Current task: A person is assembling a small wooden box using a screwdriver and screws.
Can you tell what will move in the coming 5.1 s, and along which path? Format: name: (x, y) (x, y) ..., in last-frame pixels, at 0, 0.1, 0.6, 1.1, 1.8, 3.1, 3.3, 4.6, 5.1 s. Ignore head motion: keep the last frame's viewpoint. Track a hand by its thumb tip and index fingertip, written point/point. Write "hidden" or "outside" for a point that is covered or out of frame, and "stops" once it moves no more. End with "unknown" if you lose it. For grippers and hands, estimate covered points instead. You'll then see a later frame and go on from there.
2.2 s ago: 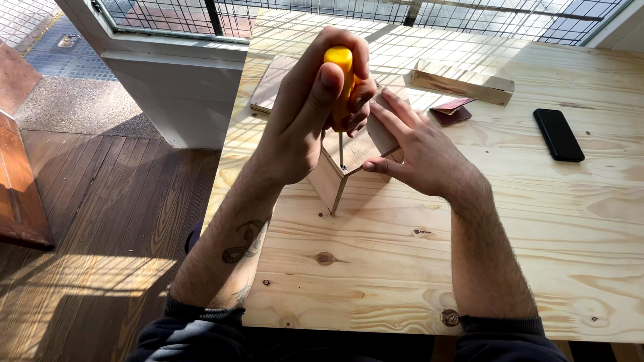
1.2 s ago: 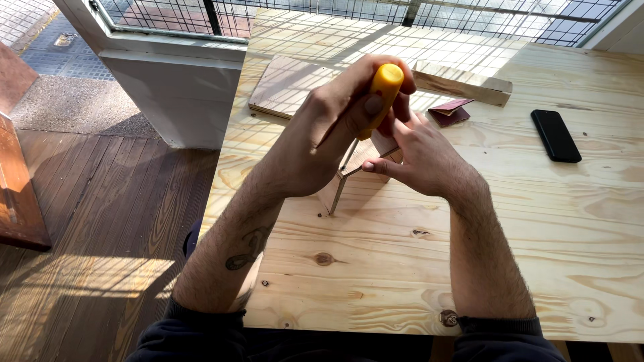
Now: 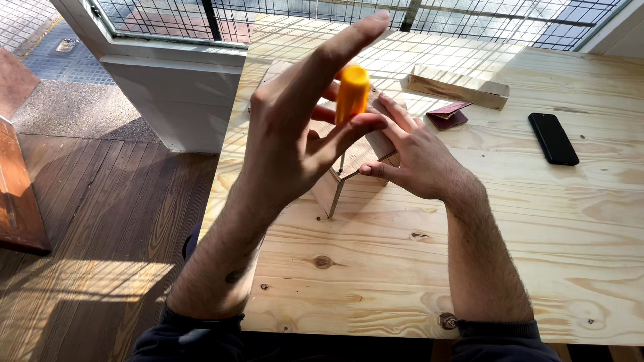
yellow-handled screwdriver: (350, 106) (340, 105) (362, 106) (350, 91) (330, 101) (331, 100) (345, 99) stops
left hand: (396, 116)/(382, 31) (391, 112)/(372, 32) (401, 107)/(378, 31) (357, 86)/(363, 9) (393, 117)/(352, 14) (391, 111)/(361, 19) (361, 100)/(380, 40) (374, 108)/(374, 43) (348, 123)/(380, 51)
right hand: (358, 169)/(365, 108) (359, 170)/(369, 112) (359, 169)/(365, 116) (359, 169)/(366, 105) (360, 169)/(366, 108) (360, 168)/(367, 106) (360, 169)/(366, 106) (337, 172)/(348, 159) (336, 163)/(346, 164)

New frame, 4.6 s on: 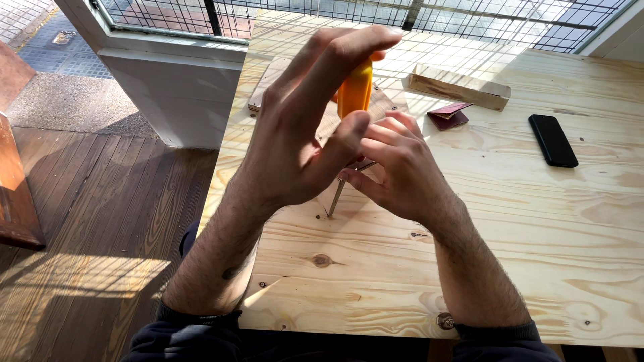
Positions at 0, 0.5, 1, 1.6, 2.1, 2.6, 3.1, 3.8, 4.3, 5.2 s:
yellow-handled screwdriver: (353, 101) (353, 102) (298, 64) (301, 64) (306, 66) (315, 72) (331, 80) (294, 100) (310, 131) (320, 90)
partly assembled wooden box: (378, 109) (378, 109) (378, 109) (378, 109) (378, 109) (378, 109) (378, 109) (360, 128) (370, 124) (364, 126)
square plywood side panel: (327, 198) (327, 198) (327, 198) (327, 198) (327, 198) (327, 198) (327, 198) (327, 198) (356, 192) (355, 193)
small black screw: hidden (346, 163) (341, 168) hidden hidden (445, 137) (438, 180) hidden hidden hidden
small black screw: hidden hidden (320, 138) (320, 138) (320, 138) (320, 138) (320, 138) (320, 138) (335, 150) (335, 150)
left hand: (383, 108)/(384, 43) (354, 123)/(390, 51) (325, 59)/(293, 1) (327, 62)/outside (330, 65)/(309, 10) (338, 68)/(323, 12) (347, 83)/(347, 9) (301, 102)/(292, 89) (325, 151)/(303, 167) (290, 45)/(334, 85)
right hand: (339, 172)/(350, 159) (338, 163)/(348, 164) (342, 161)/(337, 166) (347, 159)/(335, 168) (340, 164)/(339, 168) (447, 121)/(449, 120) (440, 181)/(442, 176) (399, 161)/(403, 164) (407, 128)/(408, 126) (375, 143)/(368, 109)

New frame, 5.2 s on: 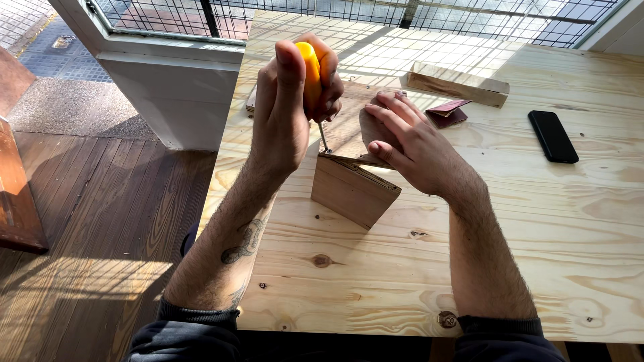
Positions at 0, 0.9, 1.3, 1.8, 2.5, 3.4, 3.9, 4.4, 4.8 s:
yellow-handled screwdriver: (313, 90) (327, 86) (364, 89) (351, 79) (334, 81) (335, 77) (330, 81) (321, 76) (326, 77)
left hand: (281, 46)/(327, 85) (314, 51)/(347, 68) (360, 95)/(388, 65) (364, 88)/(371, 9) (373, 91)/(347, 7) (328, 75)/(342, 1) (374, 88)/outside (357, 74)/(326, 0) (361, 85)/outside

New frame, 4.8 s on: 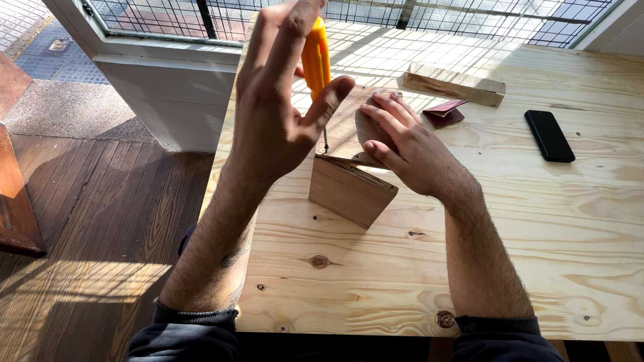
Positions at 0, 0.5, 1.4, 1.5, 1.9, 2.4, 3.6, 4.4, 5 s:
yellow-handled screwdriver: (319, 76) (322, 74) (314, 72) (309, 67) (308, 66) (222, 41) (305, 112) (305, 111) (297, 102)
small black screw: (326, 149) (326, 149) (327, 147) (327, 147) (326, 147) (325, 146) (316, 147) (400, 159) (449, 165)
left hand: (354, 85)/outside (321, 84)/outside (353, 74)/outside (347, 71)/outside (347, 68)/outside (247, 29)/outside (326, 125)/(314, 124) (323, 124)/(313, 122) (324, 115)/(312, 103)
right hand: (368, 141)/(361, 109) (367, 141)/(360, 109) (368, 141)/(361, 109) (368, 141)/(360, 109) (368, 141)/(360, 108) (365, 141)/(360, 111) (326, 148)/(311, 147) (317, 142)/(313, 142) (449, 160)/(445, 155)

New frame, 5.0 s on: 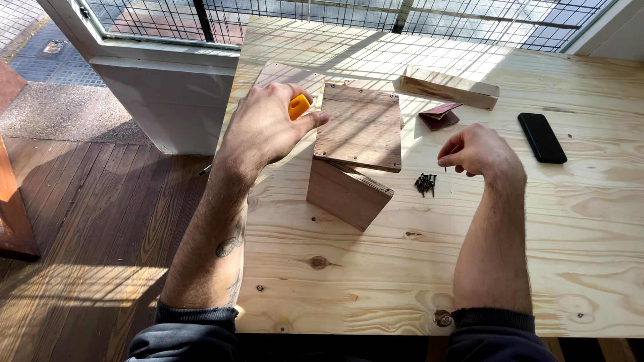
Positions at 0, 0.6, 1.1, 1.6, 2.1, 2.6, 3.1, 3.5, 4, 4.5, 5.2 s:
yellow-handled screwdriver: (297, 107) (289, 93) (309, 111) (309, 111) (308, 120) (309, 120) (305, 165) (305, 143) (360, 149) (355, 152) (359, 184)
partly assembled wooden box: (359, 127) (359, 127) (360, 127) (357, 131) (358, 142) (356, 141) (345, 190) (345, 192) (350, 207) stops
square plywood side panel: (347, 195) (347, 195) (346, 195) (375, 212) (428, 84) (381, 91) (385, 104) stops
left hand: (323, 119)/(311, 107) (312, 88)/(295, 99) (340, 116)/(311, 131) (332, 121)/(319, 136) (324, 130)/(315, 143) (328, 136)/(316, 149) (317, 177)/(307, 188) (315, 164)/(299, 159) (384, 170)/(389, 150) (376, 172)/(373, 161) (372, 192)/(372, 191)
right hand: (445, 163)/(441, 158) (423, 150)/(433, 167) (367, 207)/(398, 203) (434, 201)/(440, 207) (432, 101)/(433, 110) (397, 115)/(394, 122) (366, 144)/(366, 147) (376, 144)/(385, 138) (365, 182)/(367, 149) (371, 203)/(363, 169) (360, 206)/(353, 158)

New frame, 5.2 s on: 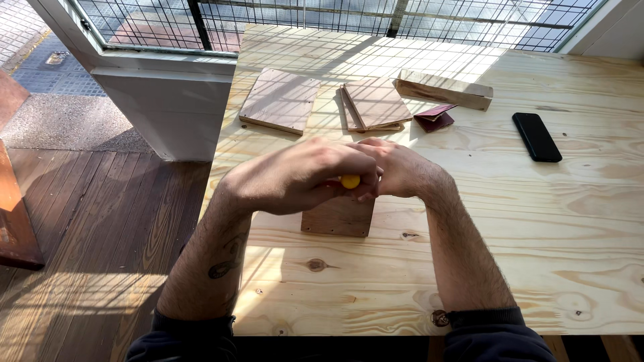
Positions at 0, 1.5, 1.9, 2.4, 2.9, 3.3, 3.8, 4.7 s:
yellow-handled screwdriver: (350, 181) (368, 179) (358, 194) (355, 182) (352, 170) (337, 176) (348, 191) (347, 198)
left hand: (363, 189)/(363, 188) (380, 174)/(414, 177) (347, 189)/(381, 189) (352, 202)/(387, 205) (365, 175)/(379, 178) (341, 190)/(362, 172) (361, 194)/(356, 192) (378, 217)/(369, 218)
right hand: (356, 205)/(348, 159) (367, 180)/(349, 145) (358, 181)/(344, 145) (367, 200)/(346, 144) (361, 196)/(351, 178) (359, 205)/(344, 149) (358, 202)/(339, 151) (363, 194)/(351, 164)

